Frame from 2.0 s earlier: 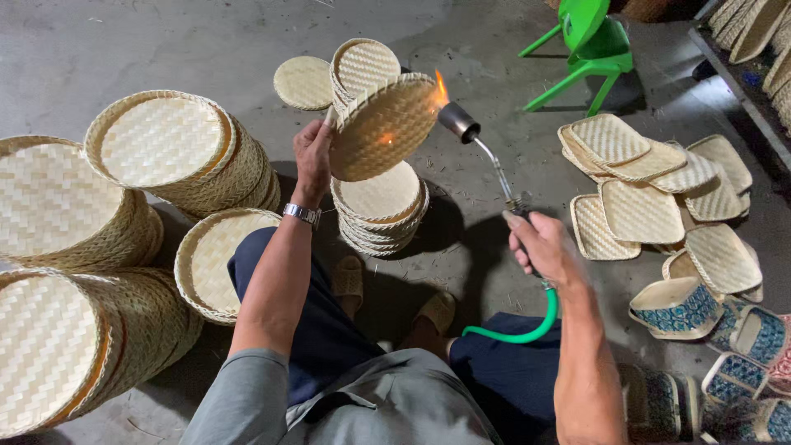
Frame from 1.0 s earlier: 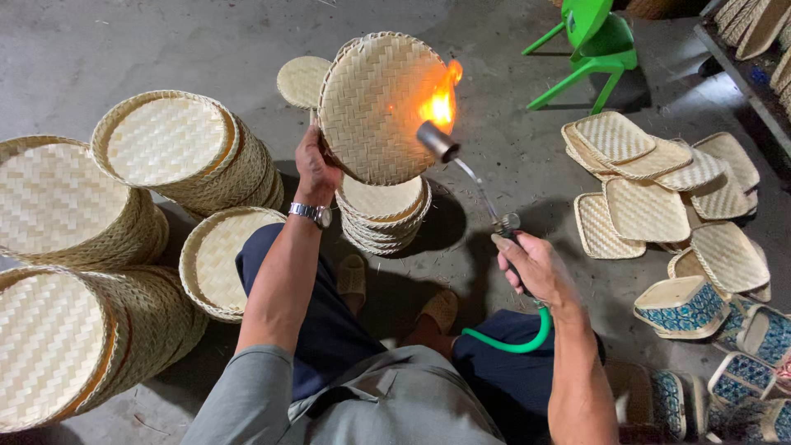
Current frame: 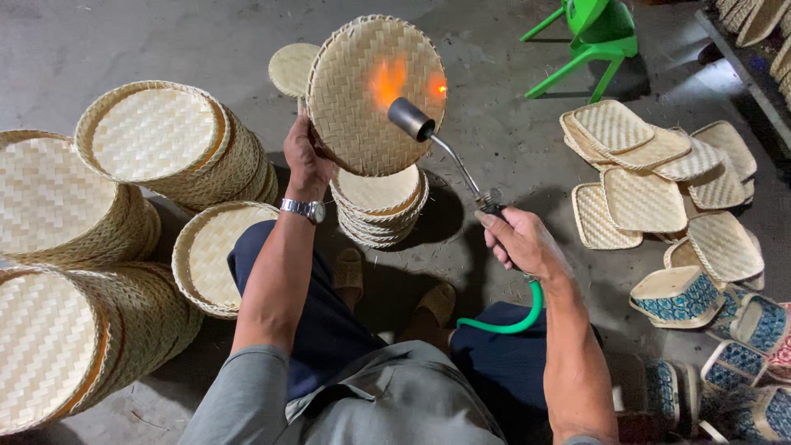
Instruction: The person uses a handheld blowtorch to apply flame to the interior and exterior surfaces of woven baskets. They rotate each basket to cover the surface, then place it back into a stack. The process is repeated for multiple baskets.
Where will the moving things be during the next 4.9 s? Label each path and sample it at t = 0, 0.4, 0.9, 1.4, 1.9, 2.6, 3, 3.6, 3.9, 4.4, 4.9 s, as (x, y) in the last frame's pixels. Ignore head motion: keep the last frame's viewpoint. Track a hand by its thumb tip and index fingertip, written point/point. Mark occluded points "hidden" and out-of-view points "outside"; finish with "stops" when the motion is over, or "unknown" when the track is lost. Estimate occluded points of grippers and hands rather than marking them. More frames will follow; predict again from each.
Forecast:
blowtorch with green hose: (475, 188) (479, 206) (480, 226) (522, 179) (480, 157) (458, 193) (470, 200) (480, 186) (487, 171) (495, 163) (486, 192)
round woven bamboo basket: (376, 95) (350, 82) (356, 85) (376, 117) (391, 132) (365, 107) (353, 96) (388, 136) (381, 143) (377, 151) (373, 125)
left hand: (302, 115)/(318, 105) (282, 115)/(301, 98) (280, 106)/(298, 92) (304, 112)/(307, 114) (344, 126)/(353, 124) (322, 115)/(330, 99) (302, 107)/(311, 94) (342, 120)/(354, 118) (353, 128)/(364, 128) (351, 130)/(361, 132) (334, 114)/(342, 103)
right hand: (487, 213)/(494, 238) (487, 240)/(493, 263) (494, 254)/(496, 271) (536, 212)/(526, 221) (491, 189)/(503, 217) (476, 218)/(495, 241) (489, 224)/(508, 248) (495, 210)/(509, 234) (497, 200)/(511, 225) (506, 183)/(519, 209) (495, 220)/(506, 242)

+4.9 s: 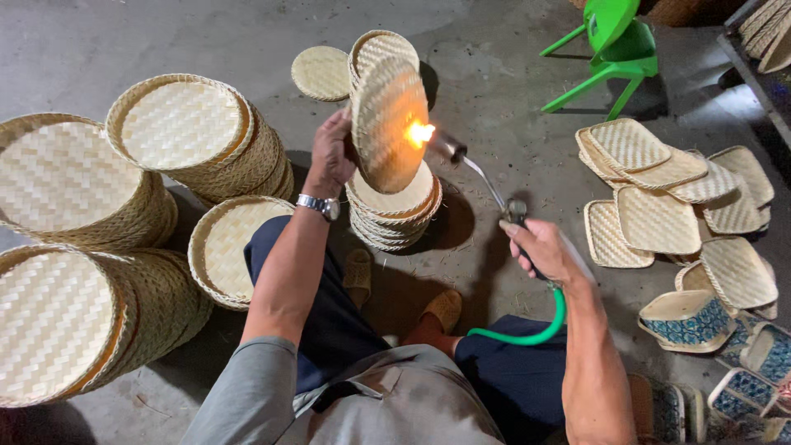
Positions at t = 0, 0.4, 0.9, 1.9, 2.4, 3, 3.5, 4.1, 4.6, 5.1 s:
blowtorch with green hose: (498, 199) (480, 222) (527, 188) (514, 181) (509, 180) (473, 168) (432, 149) stops
round woven bamboo basket: (389, 125) (378, 135) (281, 100) (250, 232) (253, 236) (294, 168) (351, 142) (351, 146) (342, 145) (337, 140)
left hand: (351, 111)/(360, 101) (353, 115)/(363, 108) (296, 137)/(297, 140) (284, 275)/(271, 258) (228, 280)/(213, 286) (256, 205)/(241, 190) (311, 163)/(296, 143) (312, 164)/(299, 145) (302, 166)/(288, 148) (293, 173)/(285, 159)
right hand: (505, 228)/(514, 251) (494, 248)/(509, 271) (530, 221)/(532, 240) (520, 218)/(524, 232) (515, 219)/(518, 231) (487, 199)/(496, 222) (446, 179)/(463, 202) (443, 176)/(461, 197) stops

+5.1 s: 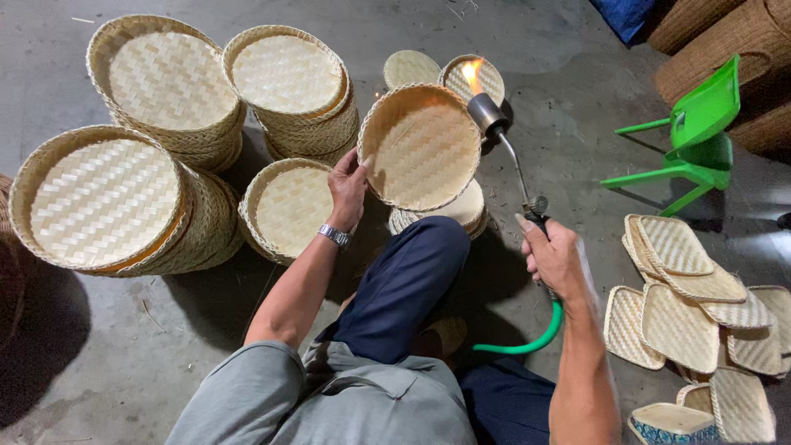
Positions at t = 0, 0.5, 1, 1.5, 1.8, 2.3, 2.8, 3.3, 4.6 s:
blowtorch with green hose: (522, 185) (476, 174) (510, 183) (554, 201) (562, 209) (578, 220) (559, 226) (554, 226) (578, 284)
round woven bamboo basket: (419, 147) (430, 149) (392, 144) (315, 182) (312, 105) (329, 50) (319, 184) (307, 193) (316, 193)
round woven bamboo basket: (456, 205) (456, 205) (456, 205) (456, 205) (456, 205) (456, 205) (456, 205) (456, 205) (445, 182)
left hand: (367, 162)/(364, 146) (380, 162)/(377, 148) (342, 172)/(338, 157) (272, 212)/(265, 198) (263, 158)/(245, 137) (260, 91)/(259, 80) (271, 205)/(263, 196) (263, 212)/(253, 210) (452, 204)/(453, 198)
right hand: (522, 222)/(524, 244) (476, 205)/(484, 225) (512, 216)/(516, 239) (547, 232)/(545, 257) (555, 242)/(551, 266) (567, 254)/(563, 273) (552, 256)/(549, 278) (546, 257)/(544, 277) (560, 304)/(547, 319)

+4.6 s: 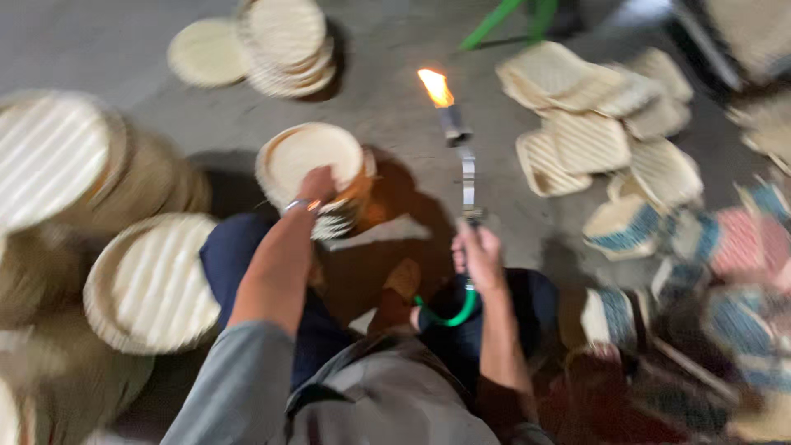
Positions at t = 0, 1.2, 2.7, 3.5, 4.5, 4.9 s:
blowtorch with green hose: (468, 195) (494, 193) (418, 181) (427, 180) (440, 185) (437, 185)
round woven bamboo basket: (310, 166) (403, 196) (329, 140) (329, 135) (319, 114) (309, 96)
left hand: (334, 179)/(333, 172) (393, 269)/(412, 245) (285, 147)/(281, 133) (276, 144)/(270, 134) (256, 133)/(258, 118) (242, 127)/(247, 115)
right hand: (463, 224)/(462, 243) (462, 222)/(470, 226) (425, 217)/(433, 237) (432, 213)/(432, 229) (442, 219)/(447, 241) (440, 221)/(442, 241)

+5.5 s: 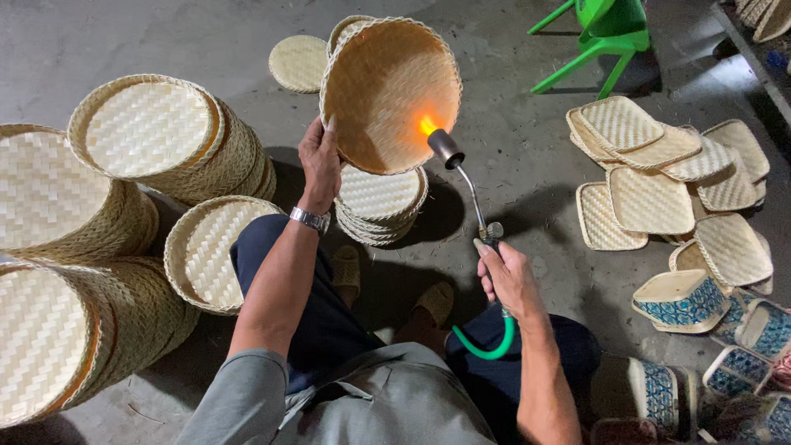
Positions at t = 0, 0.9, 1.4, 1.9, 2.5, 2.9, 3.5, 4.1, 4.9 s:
blowtorch with green hose: (480, 215) (465, 224) (486, 196) (473, 156) (524, 161) (550, 160) (534, 167) (459, 219) (463, 212)
round woven bamboo basket: (391, 95) (370, 78) (375, 88) (397, 113) (419, 111) (456, 166) (436, 218) (420, 135) (384, 95)
left hand: (331, 122)/(336, 112) (320, 120)/(320, 104) (322, 121)/(326, 109) (340, 130)/(346, 119) (367, 153)/(369, 149) (382, 169)/(378, 158) (385, 171)/(388, 172) (370, 152)/(367, 148) (343, 141)/(336, 137)
right hand: (479, 245)/(480, 266) (470, 255)/(470, 274) (489, 229)/(489, 247) (475, 191)/(474, 209) (487, 195)/(491, 202) (508, 197)/(517, 205) (520, 207)/(523, 215) (464, 251)/(474, 266) (464, 247)/(471, 262)

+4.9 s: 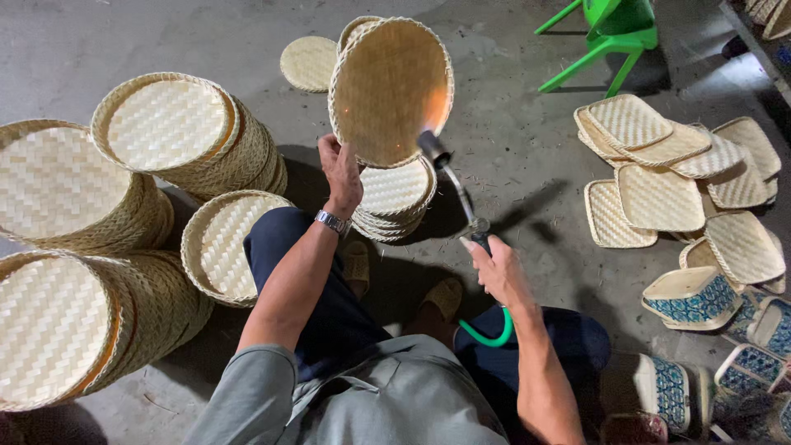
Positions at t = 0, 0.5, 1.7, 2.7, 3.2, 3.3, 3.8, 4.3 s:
blowtorch with green hose: (468, 209) (460, 179) (496, 185) (505, 180) (501, 184) (495, 180) (467, 208) (493, 199)
round woven bamboo basket: (391, 93) (398, 104) (384, 97) (395, 126) (398, 143) (400, 145) (411, 137) (401, 141)
left hand: (350, 139)/(343, 135) (353, 146)/(348, 142) (338, 138)/(334, 135) (340, 141)/(339, 135) (344, 145)/(342, 135) (349, 146)/(346, 135) (357, 144)/(359, 136) (362, 148)/(358, 115)
right hand: (469, 243)/(476, 259) (455, 208)/(466, 224) (492, 219)/(502, 236) (504, 215)/(512, 236) (500, 215)/(507, 235) (494, 213)/(500, 232) (474, 239)/(489, 259) (493, 236)/(501, 252)

